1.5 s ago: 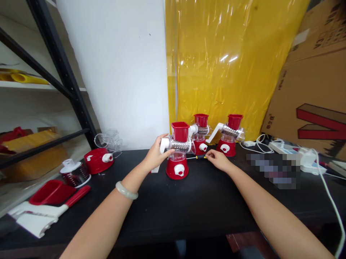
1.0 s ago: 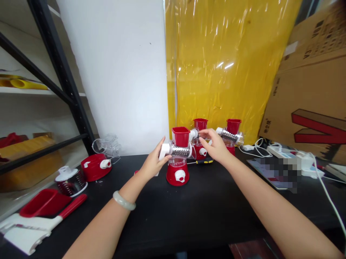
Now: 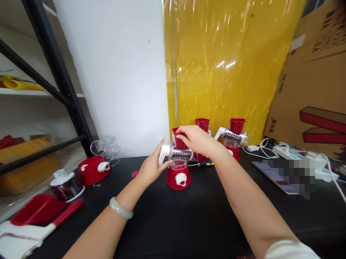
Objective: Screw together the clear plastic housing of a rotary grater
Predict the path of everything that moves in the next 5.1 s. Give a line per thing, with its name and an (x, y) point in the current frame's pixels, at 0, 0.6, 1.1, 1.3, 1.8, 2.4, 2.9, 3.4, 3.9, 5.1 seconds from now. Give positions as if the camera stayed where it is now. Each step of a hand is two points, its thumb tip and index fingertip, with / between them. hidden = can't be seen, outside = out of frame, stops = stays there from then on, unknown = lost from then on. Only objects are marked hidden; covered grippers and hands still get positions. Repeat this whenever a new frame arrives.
red food pusher: (180, 139) (180, 138) (183, 122) (196, 116) (224, 149) (229, 166) (227, 165) stops
left hand: (171, 160)/(162, 140) (171, 160)/(162, 140) (170, 160)/(162, 140) (170, 160)/(162, 140) (170, 160)/(162, 140) (171, 160)/(163, 140) (171, 160)/(163, 140) (169, 158)/(162, 140) (166, 155)/(162, 146) (166, 154)/(163, 153)
right hand: (178, 135)/(176, 138) (178, 133)/(176, 135) (184, 123)/(181, 122) (200, 114)/(198, 114) (216, 141)/(218, 141) (222, 165)/(221, 161) (225, 164)/(223, 161) (195, 145)/(198, 135) (188, 152)/(188, 156) (185, 157)/(186, 154)

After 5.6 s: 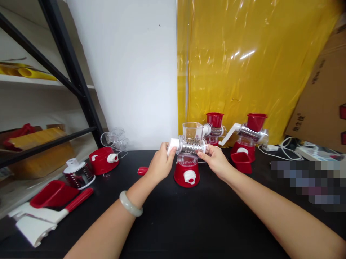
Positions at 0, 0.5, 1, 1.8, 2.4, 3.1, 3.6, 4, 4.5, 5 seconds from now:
white crank handle with red grip: (169, 151) (168, 151) (167, 150) (149, 144) (159, 160) (160, 162) (145, 170) stops
metal grater drum: (192, 147) (192, 147) (191, 146) (196, 144) (198, 146) (197, 147) (204, 148) (218, 145) (216, 156) (217, 172)
clear plastic grater housing: (191, 142) (191, 142) (191, 142) (191, 142) (191, 142) (191, 142) (192, 143) (192, 143) (185, 143) (184, 143)
left hand: (174, 148)/(171, 148) (173, 148)/(171, 148) (172, 147)/(171, 148) (152, 137)/(152, 142) (163, 162)/(163, 161) (162, 166)/(161, 159) (186, 161)/(178, 145) (192, 170)/(182, 151) (185, 168)/(179, 151) (184, 168)/(178, 150)
right hand: (195, 153)/(196, 150) (194, 153)/(195, 149) (193, 153)/(194, 150) (199, 149)/(200, 144) (198, 153)/(200, 147) (198, 154)/(198, 147) (212, 138)/(207, 144) (223, 133)/(222, 139) (214, 145)/(214, 143) (208, 158)/(210, 160)

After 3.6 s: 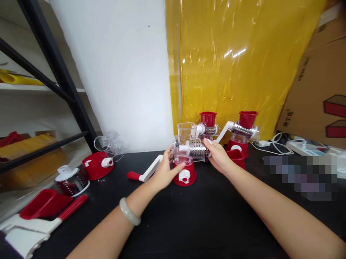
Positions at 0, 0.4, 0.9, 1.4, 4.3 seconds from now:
metal grater drum: (197, 149) (211, 145) (210, 155) (212, 171) (209, 179)
clear plastic grater housing: (185, 144) (186, 144) (179, 145) (177, 144) (180, 132)
red grater base with white knob: (185, 174) (186, 174) (179, 174) (177, 174) (165, 175)
left hand: (180, 162)/(173, 146) (186, 170)/(177, 152) (180, 169)/(174, 152) (178, 169)/(173, 151) (177, 171)/(178, 163)
right hand: (205, 138)/(200, 144) (216, 132)/(216, 138) (208, 144)/(209, 143) (203, 158)/(205, 159) (181, 114)/(187, 104)

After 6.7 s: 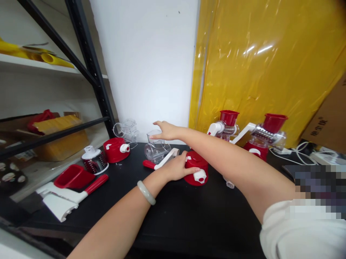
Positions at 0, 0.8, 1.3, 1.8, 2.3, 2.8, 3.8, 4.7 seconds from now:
metal grater drum: (230, 182) (230, 182) (230, 182) (230, 182) (230, 182) (230, 182) (230, 182) (232, 171)
red grater base with white knob: (196, 169) (195, 165) (193, 164) (193, 144) (186, 120) (184, 130) (188, 142) (187, 143)
left hand: (199, 170)/(193, 155) (197, 167)/(193, 147) (197, 167)/(189, 147) (190, 141)/(183, 130) (191, 122)/(185, 112) (187, 133)/(185, 121) (185, 143)/(190, 135) (163, 151)/(146, 132)
right hand: (150, 139)/(152, 125) (223, 148)/(220, 152) (212, 160)/(213, 163) (219, 152)/(220, 158) (217, 154)/(218, 160) (217, 155)/(220, 161) (217, 154)/(220, 161) (225, 147)/(224, 150)

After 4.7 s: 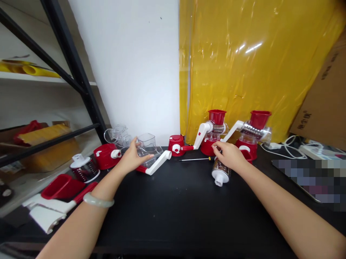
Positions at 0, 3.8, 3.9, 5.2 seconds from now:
metal grater drum: (221, 170) hidden (264, 153) (264, 153)
clear plastic grater housing: (147, 149) (139, 136) (150, 141) (159, 149)
left hand: (153, 156)/(136, 137) (139, 140)/(135, 136) (143, 141)/(147, 141) (149, 145)/(161, 147)
right hand: (214, 147)/(213, 150) (251, 144)/(249, 128) (228, 153)/(219, 144) (219, 158)/(216, 161)

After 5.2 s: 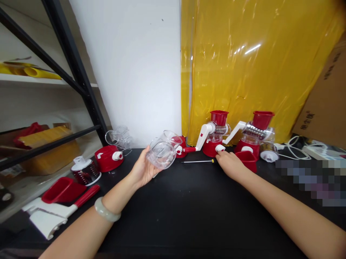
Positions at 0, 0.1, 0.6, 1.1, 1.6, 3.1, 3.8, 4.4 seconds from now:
clear plastic grater housing: (162, 150) (161, 150) (153, 144) (157, 145) (159, 147) stops
black and yellow screwdriver: (212, 161) (212, 161) (214, 151) (207, 155) (205, 157) (205, 161) (206, 159) (206, 158)
left hand: (151, 147)/(163, 149) (150, 147)/(161, 148) (143, 145)/(150, 143) (148, 145)/(152, 144) (152, 147)/(156, 146) stops
right hand: (222, 160)/(219, 162) (223, 160)/(218, 161) (226, 155)/(223, 151) (219, 158)/(217, 156) (217, 161)/(214, 158) (213, 167)/(211, 162) (214, 163)/(210, 157) (216, 161)/(209, 155)

